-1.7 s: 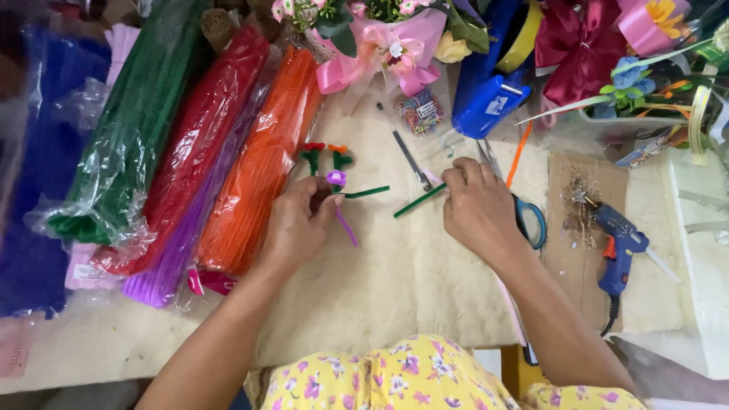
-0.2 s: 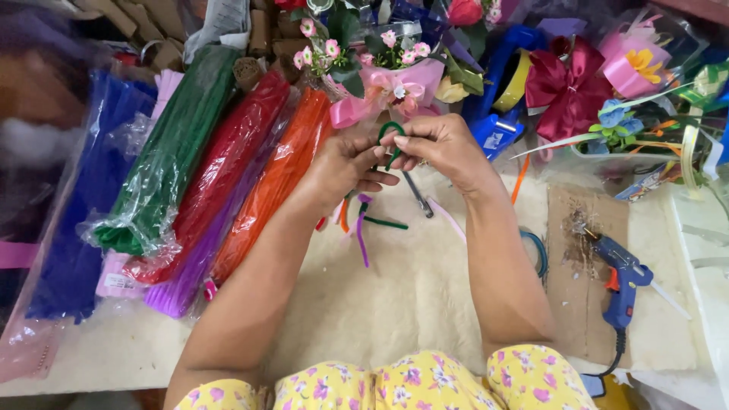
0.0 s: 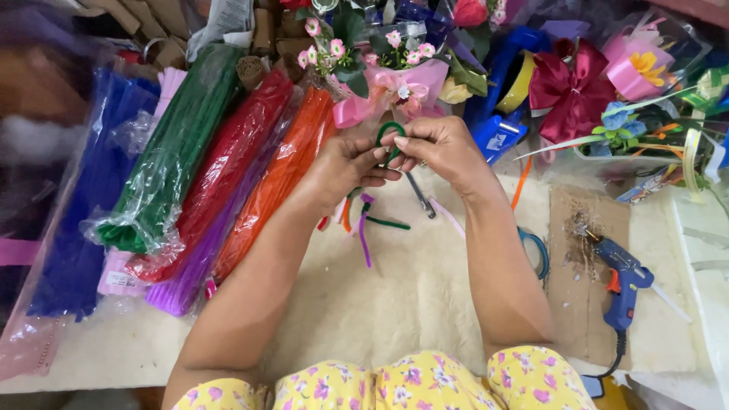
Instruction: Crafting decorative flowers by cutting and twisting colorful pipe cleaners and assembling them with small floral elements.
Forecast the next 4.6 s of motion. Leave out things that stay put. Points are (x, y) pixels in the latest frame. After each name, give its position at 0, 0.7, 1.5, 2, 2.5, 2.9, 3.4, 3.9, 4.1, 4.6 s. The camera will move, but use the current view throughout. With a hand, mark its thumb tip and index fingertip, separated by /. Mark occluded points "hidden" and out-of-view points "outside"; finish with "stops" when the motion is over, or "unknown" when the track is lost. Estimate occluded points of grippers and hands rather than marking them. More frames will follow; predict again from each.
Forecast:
short green pipe cleaner piece: (391, 137) (390, 135) (396, 142) (403, 147) (425, 161) (424, 168) (405, 152) (416, 205) (388, 197) (369, 214)
left hand: (385, 153)/(395, 141) (390, 158)/(401, 152) (385, 167)/(393, 178) (393, 170)/(403, 181) (418, 194)/(437, 182) (423, 193)/(439, 183) (419, 161)/(424, 173) (409, 183)/(404, 162) (379, 190)/(381, 180) (369, 214)/(371, 211)
right hand: (393, 141)/(385, 140) (389, 141)/(383, 143) (410, 135)/(410, 134) (411, 131)/(405, 132) (435, 141)/(417, 144) (430, 125)/(421, 146) (410, 137)/(397, 135) (409, 187)/(403, 189) (400, 206)/(393, 205) (383, 216)/(384, 220)

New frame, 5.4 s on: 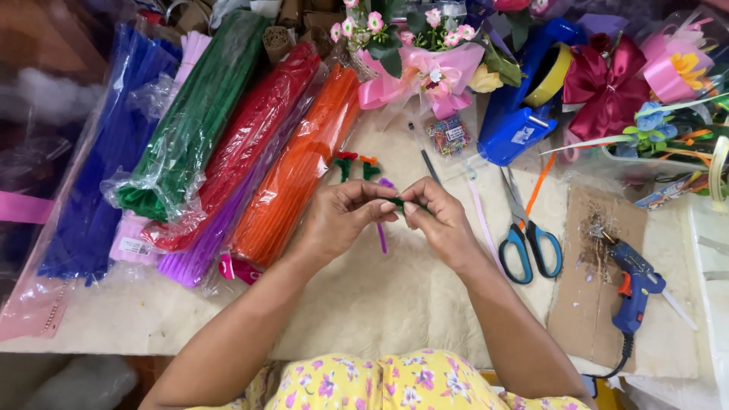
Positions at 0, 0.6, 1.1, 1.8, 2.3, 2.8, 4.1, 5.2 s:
left hand: (394, 203)/(398, 188) (386, 203)/(389, 196) (387, 207)/(391, 203) (383, 213)/(384, 218) (384, 215)/(385, 221) (387, 215)/(389, 219) (393, 210)/(396, 209) (399, 225)/(399, 224)
right hand: (410, 205)/(403, 199) (410, 206)/(402, 202) (405, 208)/(398, 204) (395, 210)/(392, 207) (393, 212)/(392, 215) (394, 210)/(395, 213) (395, 215)/(397, 219) (410, 212)/(404, 210)

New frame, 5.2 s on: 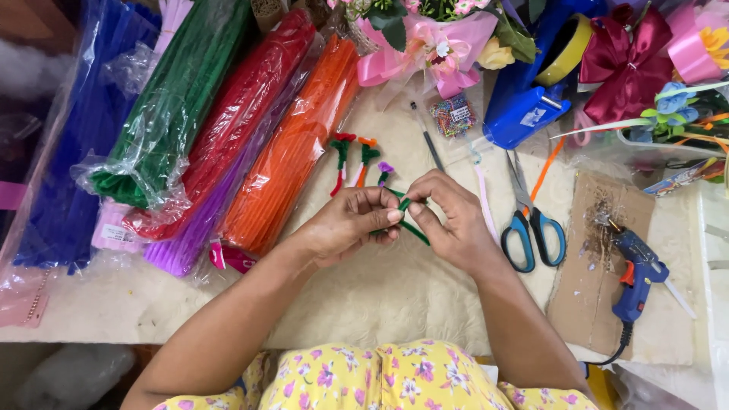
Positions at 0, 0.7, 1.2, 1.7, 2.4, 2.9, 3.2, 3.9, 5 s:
short green pipe cleaner piece: (403, 204) (406, 203) (388, 182) (397, 188) (398, 187) (400, 194) (404, 194) (401, 196) (406, 199)
short green pipe cleaner piece: (413, 231) (406, 233) (390, 201) (411, 199) (397, 208) (387, 214) (389, 221) (388, 222) hidden
left hand: (400, 214)/(400, 212) (401, 210)/(399, 208) (382, 180)/(382, 183) (395, 192)/(397, 195) (389, 190)/(389, 195) (393, 197)/(395, 201) (395, 203)/(400, 205) stops

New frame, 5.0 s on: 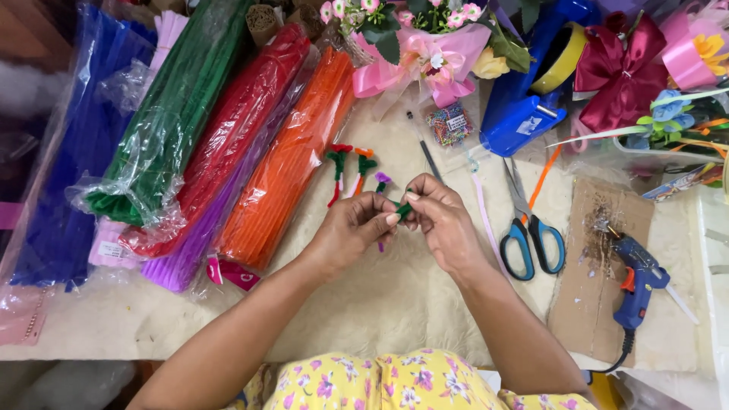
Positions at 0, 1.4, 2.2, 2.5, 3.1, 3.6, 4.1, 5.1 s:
short green pipe cleaner piece: (402, 210) (399, 204) (375, 191) (379, 192) (384, 198) (374, 195) (376, 197) (382, 203)
short green pipe cleaner piece: hidden (384, 236) (390, 229) (390, 226) (407, 226) (406, 221) (404, 219) hidden
left hand: (396, 217)/(396, 215) (394, 214)/(396, 210) (374, 195)/(374, 194) (384, 197)/(383, 198) (385, 205)/(387, 200) (379, 197)/(375, 198) (381, 201)/(376, 199) (381, 211)/(379, 206)
right hand: (409, 197)/(406, 199) (403, 195)/(403, 200) (391, 227)/(384, 221) (387, 233)/(384, 232) (394, 225)/(394, 221) (399, 222)/(395, 220) (403, 225)/(398, 217) (393, 222)/(401, 227)

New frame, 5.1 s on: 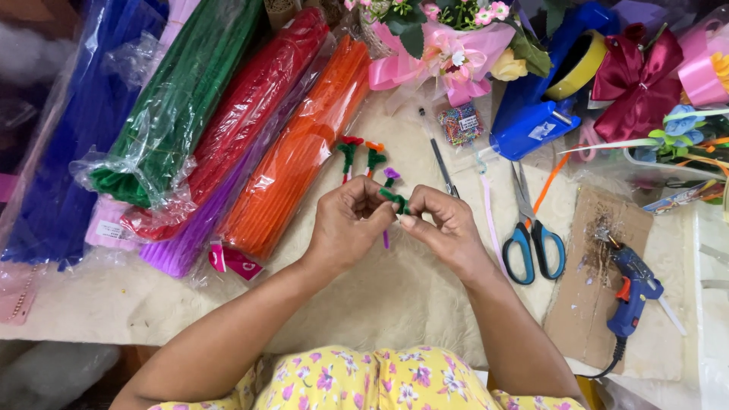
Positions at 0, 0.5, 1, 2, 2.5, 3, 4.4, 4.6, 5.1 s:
short green pipe cleaner piece: (392, 198) (391, 195) (402, 199) (395, 194) (394, 194) (409, 206) (411, 214) (411, 209) (413, 193)
left hand: (390, 206)/(388, 201) (387, 200)/(384, 198) (394, 207)/(399, 202) (388, 201)/(390, 192) (389, 199)/(388, 191) (398, 209)/(410, 205) (407, 225)/(416, 198) (404, 223)/(409, 185) (403, 217)/(401, 205)
right hand: (403, 217)/(410, 223) (404, 212)/(410, 213) (408, 209)/(409, 219) (409, 213)/(403, 213) (408, 212)/(405, 217) (414, 216)/(411, 221) (433, 199)/(425, 207) (441, 187)/(426, 187) (414, 203)/(413, 203)

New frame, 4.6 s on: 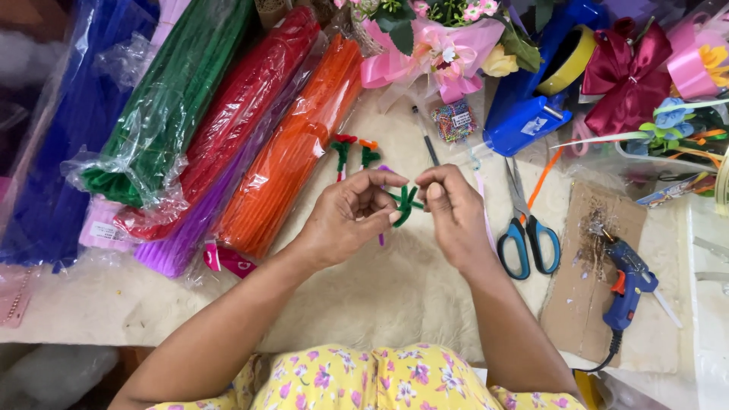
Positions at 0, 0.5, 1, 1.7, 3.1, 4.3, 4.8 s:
short green pipe cleaner piece: (406, 205) (408, 189) (404, 203) (398, 205) (397, 197) (393, 202) (391, 195)
left hand: (399, 218)/(403, 181) (398, 213)/(396, 201) (391, 221)/(390, 225) (392, 209)/(393, 212) (391, 195)/(400, 185) (382, 186)/(381, 199) (383, 192)/(395, 175)
right hand: (435, 182)/(420, 183) (409, 199)/(408, 199) (407, 197)/(397, 192) (401, 196)/(400, 196) (408, 199)/(402, 212) stops

